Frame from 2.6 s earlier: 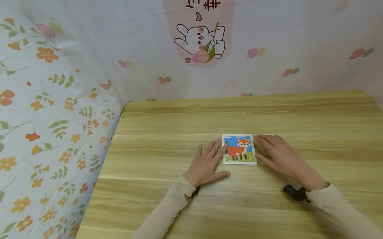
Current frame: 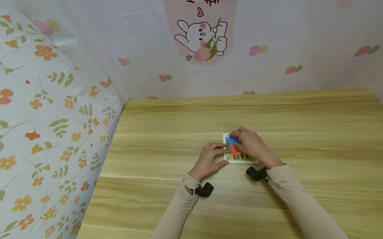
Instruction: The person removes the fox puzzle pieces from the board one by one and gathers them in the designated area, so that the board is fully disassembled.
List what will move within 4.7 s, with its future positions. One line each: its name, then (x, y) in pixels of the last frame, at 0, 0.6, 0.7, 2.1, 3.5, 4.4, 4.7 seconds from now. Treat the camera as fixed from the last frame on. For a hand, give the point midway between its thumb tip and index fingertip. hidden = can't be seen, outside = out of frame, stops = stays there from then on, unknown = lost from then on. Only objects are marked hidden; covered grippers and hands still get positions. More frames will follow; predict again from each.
blue sky and treetop puzzle piece: (230, 140) (230, 140) (230, 140) (231, 139) (244, 140) (261, 141) (259, 141)
right hand: (234, 141) (234, 140) (234, 140) (235, 139) (250, 141) (265, 141) (264, 141)

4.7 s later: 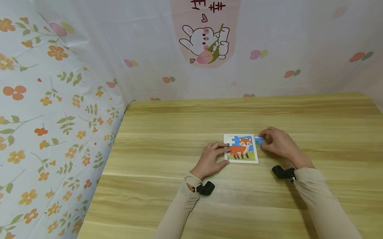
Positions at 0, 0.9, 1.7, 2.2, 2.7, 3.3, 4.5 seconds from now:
right hand: (264, 142) (263, 141) (252, 141) (245, 141) stops

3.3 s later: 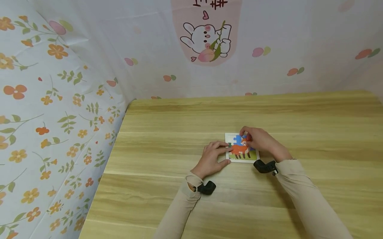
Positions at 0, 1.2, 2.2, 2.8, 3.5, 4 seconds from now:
blue sky puzzle piece: (239, 139) (239, 139) (239, 139) (239, 139) (254, 137) (269, 137)
right hand: (246, 140) (246, 140) (247, 139) (247, 140) (262, 137) (276, 138)

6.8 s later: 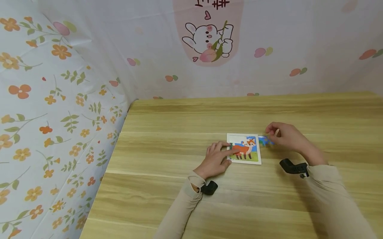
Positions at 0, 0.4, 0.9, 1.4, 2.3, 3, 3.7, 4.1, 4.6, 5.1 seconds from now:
fox face puzzle piece: (251, 141) (251, 141) (251, 140) (251, 140) (252, 140) (252, 140) (267, 137) (280, 137) (289, 139) (289, 141)
right hand: (270, 136) (257, 144) (257, 144) (257, 143) (256, 142) (256, 140) (273, 137) (286, 138) (294, 141) (294, 142)

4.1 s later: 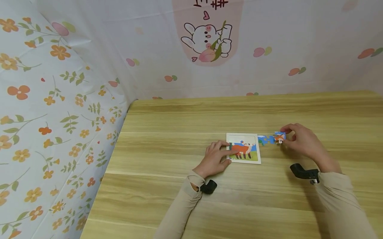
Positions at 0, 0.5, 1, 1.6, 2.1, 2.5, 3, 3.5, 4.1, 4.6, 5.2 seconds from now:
fox face puzzle piece: (279, 137) (288, 139) (288, 140) (285, 141) stops
right hand: (285, 137) (294, 140) (293, 142) (291, 141) (290, 141) (289, 141) (290, 140) (279, 134) (240, 147) stops

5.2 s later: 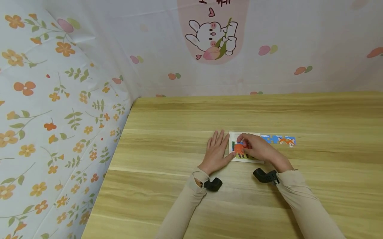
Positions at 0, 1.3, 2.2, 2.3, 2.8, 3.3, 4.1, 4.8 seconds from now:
orange fox back and tree puzzle piece: (238, 147) (238, 147) (238, 147) (237, 147) (237, 147) (245, 141) (271, 144) (269, 149)
right hand: (243, 147) (243, 147) (243, 146) (243, 145) (242, 145) (250, 141) (277, 144) (275, 149)

